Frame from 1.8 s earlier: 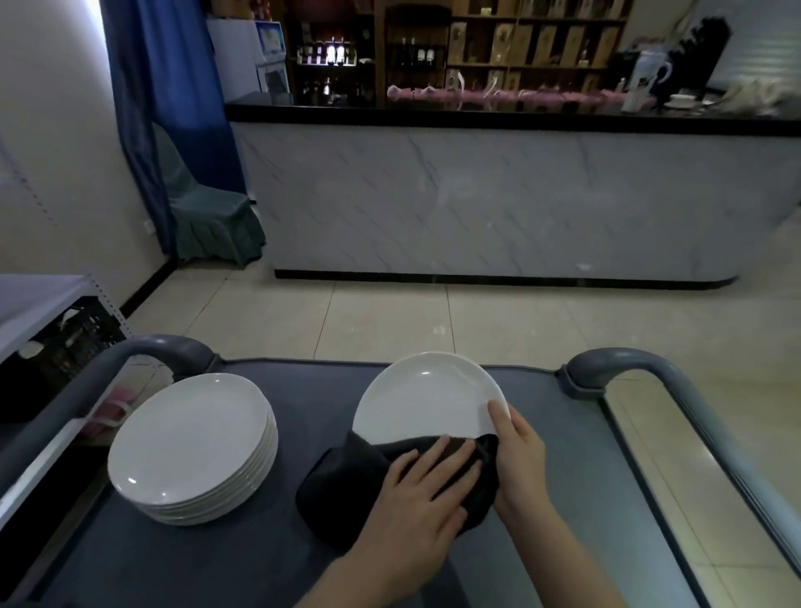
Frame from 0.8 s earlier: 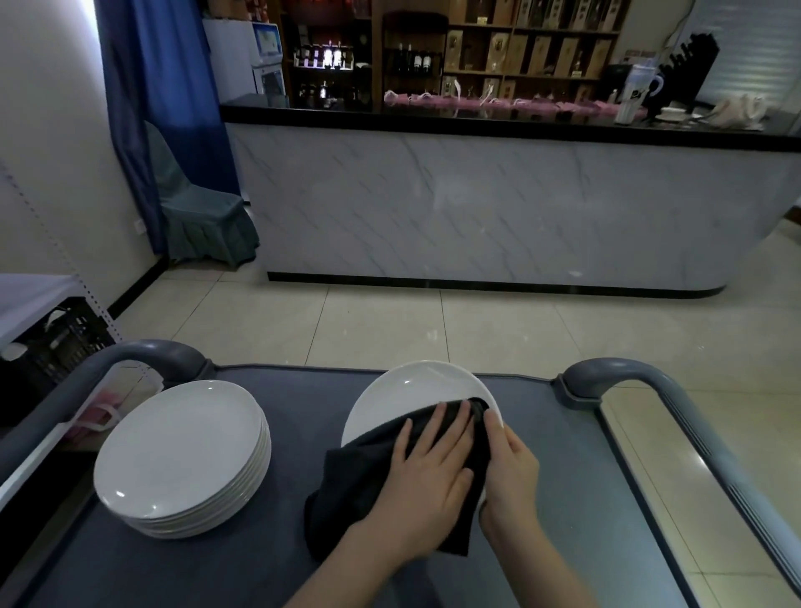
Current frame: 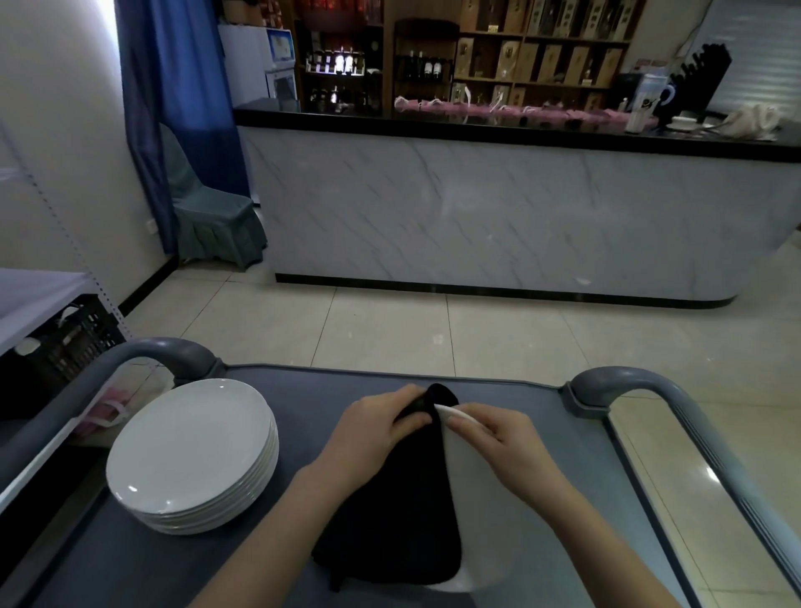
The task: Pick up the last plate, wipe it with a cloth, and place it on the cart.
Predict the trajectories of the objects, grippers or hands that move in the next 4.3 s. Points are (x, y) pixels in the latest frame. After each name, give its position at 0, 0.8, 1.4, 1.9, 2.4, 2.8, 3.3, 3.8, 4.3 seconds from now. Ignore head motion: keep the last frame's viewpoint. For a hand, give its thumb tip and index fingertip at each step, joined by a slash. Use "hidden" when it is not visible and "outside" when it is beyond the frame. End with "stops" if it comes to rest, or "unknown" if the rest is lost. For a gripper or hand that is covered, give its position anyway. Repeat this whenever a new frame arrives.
white plate: (453, 499) (445, 480) (422, 463) (421, 452) (435, 496) (429, 480) (428, 439) (432, 474) (429, 508)
dark cloth: (394, 501) (376, 498) (361, 501) (369, 502) (373, 508) (368, 508) (379, 493) (371, 497) (347, 512)
left hand: (430, 414)/(423, 409) (392, 402)/(386, 407) (360, 404)/(359, 415) (356, 406)/(359, 413) (403, 410)/(391, 422) (370, 411)/(362, 430) (354, 408)/(359, 423) (381, 395)/(369, 411) (388, 426)/(380, 434)
right hand: (447, 418)/(433, 413) (466, 397)/(461, 412) (472, 403)/(466, 399) (479, 390)/(471, 418) (444, 405)/(454, 434) (465, 411)/(462, 422) (491, 390)/(488, 427) (456, 394)/(465, 427) (423, 416)/(431, 431)

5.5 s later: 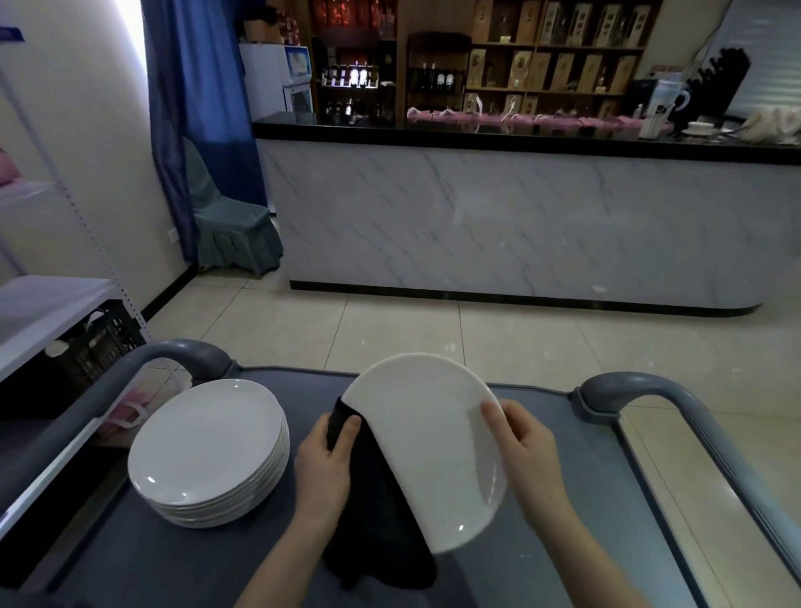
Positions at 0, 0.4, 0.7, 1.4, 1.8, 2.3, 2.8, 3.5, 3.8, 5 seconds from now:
white plate: (422, 453) (440, 494) (419, 436) (415, 410) (428, 455) (410, 411) (397, 415) (427, 421) (433, 417) (464, 442)
dark cloth: (376, 508) (368, 512) (390, 511) (395, 491) (359, 502) (398, 496) (371, 498) (364, 468) (384, 439) (401, 442)
left hand: (356, 416)/(358, 430) (376, 420)/(372, 436) (351, 424)/(357, 436) (366, 430)/(359, 434) (372, 418)/(365, 420) (361, 423)/(352, 427) (329, 414)/(345, 422) (337, 393)/(347, 384) (417, 424)/(422, 380) (457, 400)/(466, 366)
right hand: (480, 404)/(479, 426) (449, 404)/(479, 436) (486, 399)/(494, 446) (488, 411)/(468, 435) (447, 395)/(451, 389) (480, 404)/(462, 423) (436, 507)/(417, 459) (451, 427)/(443, 422) (461, 418)/(443, 412) (494, 446)/(474, 440)

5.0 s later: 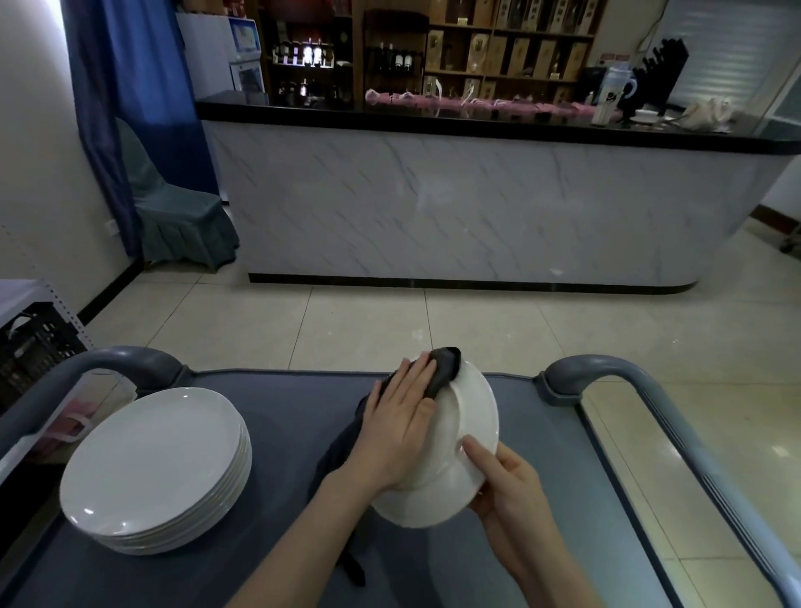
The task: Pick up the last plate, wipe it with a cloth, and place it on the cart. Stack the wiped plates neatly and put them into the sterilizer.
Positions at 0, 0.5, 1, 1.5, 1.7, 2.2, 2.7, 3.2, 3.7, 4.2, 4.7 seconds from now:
white plate: (436, 441) (487, 412) (327, 460) (194, 458) (156, 452) (154, 457) (161, 453) (158, 454) (139, 449) (105, 444) outside
dark cloth: (370, 441) (414, 487) (414, 487) (414, 487) (414, 487) (414, 487) (414, 487) (414, 487) (414, 487) (414, 487) hidden
stack of white plates: (154, 464) (154, 464) (154, 464) (154, 464) (154, 464) (154, 464) (149, 463) (147, 458) (128, 451) (90, 447) outside
left hand: (426, 397)/(434, 361) (401, 429)/(414, 427) (252, 481)/(245, 457) (100, 509)/(107, 469) (71, 490)/(76, 449) (86, 498)/(74, 458) (106, 472)/(78, 431) (98, 472)/(78, 432) (84, 472)/(61, 434) (51, 470)/(27, 430) outside
right hand: (465, 444)/(445, 438) (505, 442)/(500, 447) (360, 525)/(332, 502) (272, 441)/(260, 418) (236, 442)/(229, 415) (220, 453)/(227, 421) (213, 438)/(226, 427) (206, 442)/(223, 432) (182, 443)/(200, 417) (149, 429)/(189, 373) outside

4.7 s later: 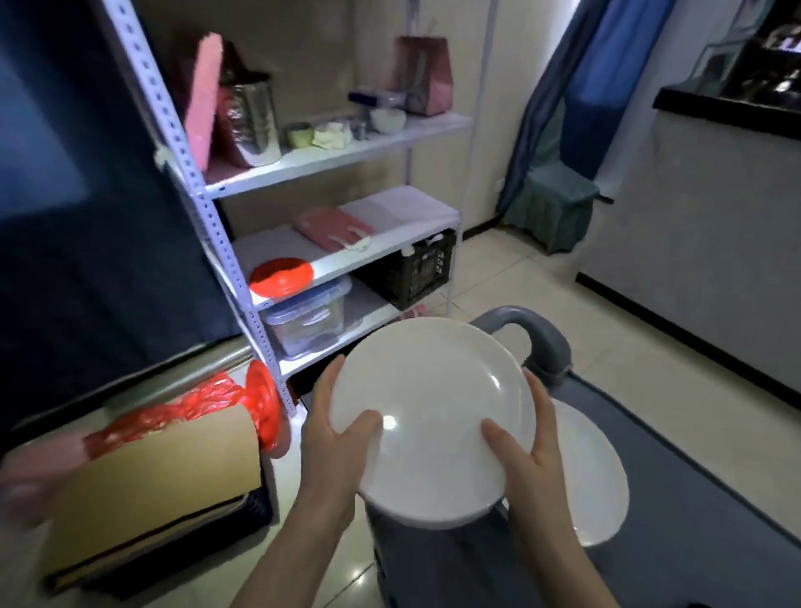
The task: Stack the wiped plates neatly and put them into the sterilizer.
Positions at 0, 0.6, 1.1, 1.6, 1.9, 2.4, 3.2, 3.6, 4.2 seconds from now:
white plate: (432, 417) outside hidden hidden hidden hidden hidden hidden hidden
stack of white plates: (432, 426) outside hidden hidden hidden hidden hidden hidden hidden
left hand: (376, 417)/(347, 354) outside unknown
right hand: (484, 425)/(520, 365) outside unknown

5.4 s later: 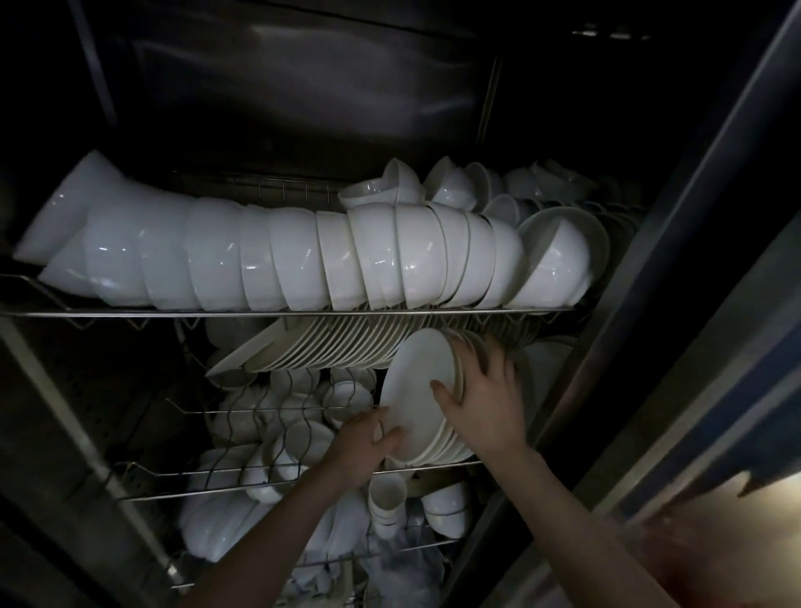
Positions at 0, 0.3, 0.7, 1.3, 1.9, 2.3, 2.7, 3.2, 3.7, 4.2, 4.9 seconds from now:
stack of white plates: (436, 399) (463, 392) stops
left hand: (402, 427)/(388, 407) (379, 443)/(380, 428) outside/(378, 606) unknown
right hand: (434, 387)/(457, 338) (442, 438)/(443, 406) outside unknown

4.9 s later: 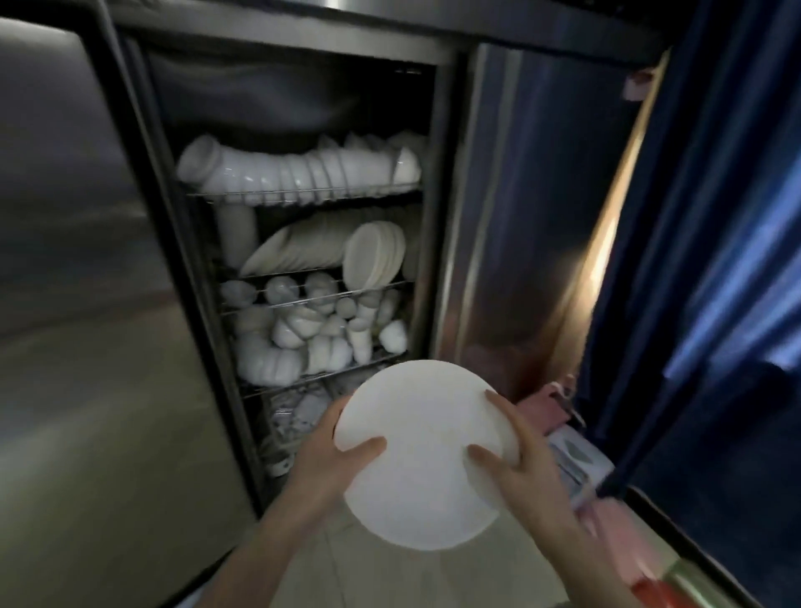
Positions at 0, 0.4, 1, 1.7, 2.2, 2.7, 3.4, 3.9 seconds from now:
stack of white plates: (425, 454) (371, 347) (344, 271) (351, 269) (358, 266) stops
left hand: (383, 442)/(364, 399) (344, 336)/(315, 318) (324, 270)/(303, 261) (335, 275)/(318, 272) (343, 271)/(329, 272) stops
right hand: (467, 452)/(486, 394) (399, 330)/(403, 294) (361, 250)/(362, 223) (354, 240)/(349, 214) (359, 237)/(354, 212) (362, 236)/(357, 209) stops

